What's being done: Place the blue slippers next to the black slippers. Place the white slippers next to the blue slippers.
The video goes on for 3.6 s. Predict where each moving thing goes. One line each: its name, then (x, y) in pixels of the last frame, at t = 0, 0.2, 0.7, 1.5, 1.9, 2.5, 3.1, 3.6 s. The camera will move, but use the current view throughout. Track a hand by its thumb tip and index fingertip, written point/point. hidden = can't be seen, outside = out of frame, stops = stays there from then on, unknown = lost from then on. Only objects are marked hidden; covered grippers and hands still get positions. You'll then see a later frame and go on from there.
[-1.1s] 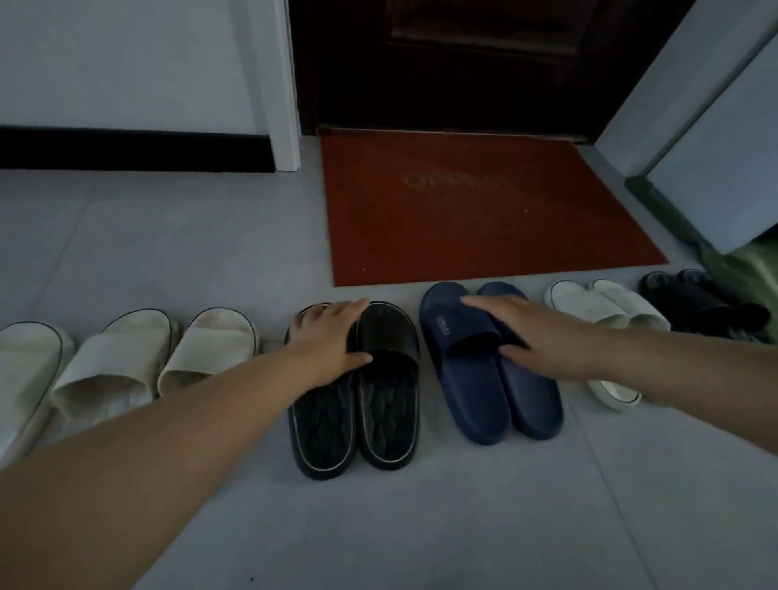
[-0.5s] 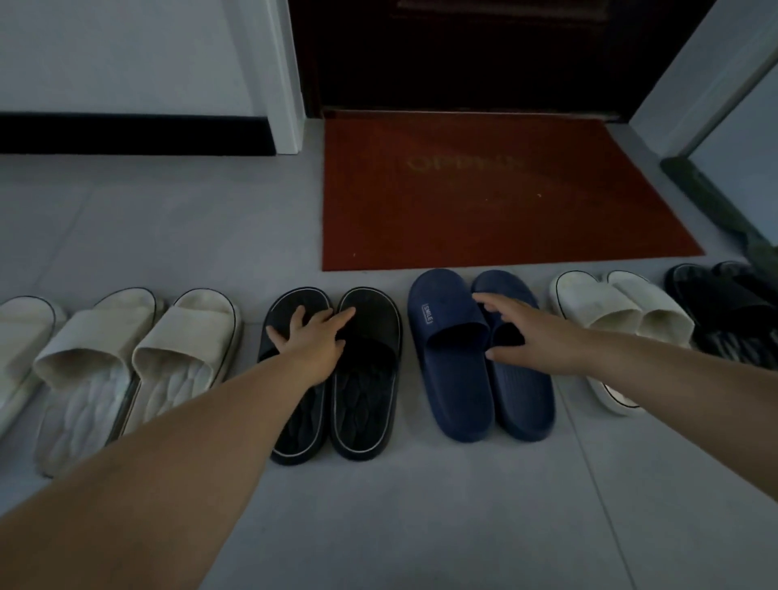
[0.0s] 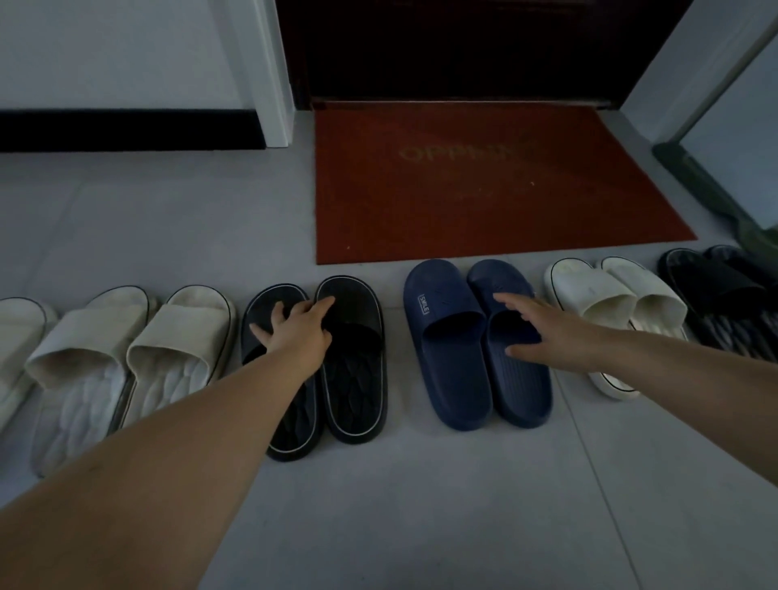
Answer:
pair of black slippers: (319, 362) (318, 363) (304, 344) stops
left hand: (321, 329)/(329, 293) (348, 325)/(344, 286) (459, 310)/(442, 275) (595, 296)/(576, 262) (594, 308)/(586, 279) (652, 310)/(637, 271) (650, 318)/(645, 283) (653, 317)/(646, 283)
right hand: (503, 350)/(493, 292) (511, 337)/(503, 282) (534, 319)/(513, 269) (657, 301)/(658, 264) (671, 310)/(664, 281) (733, 280)/(752, 251) (710, 287)/(717, 266) (707, 284)/(714, 264)

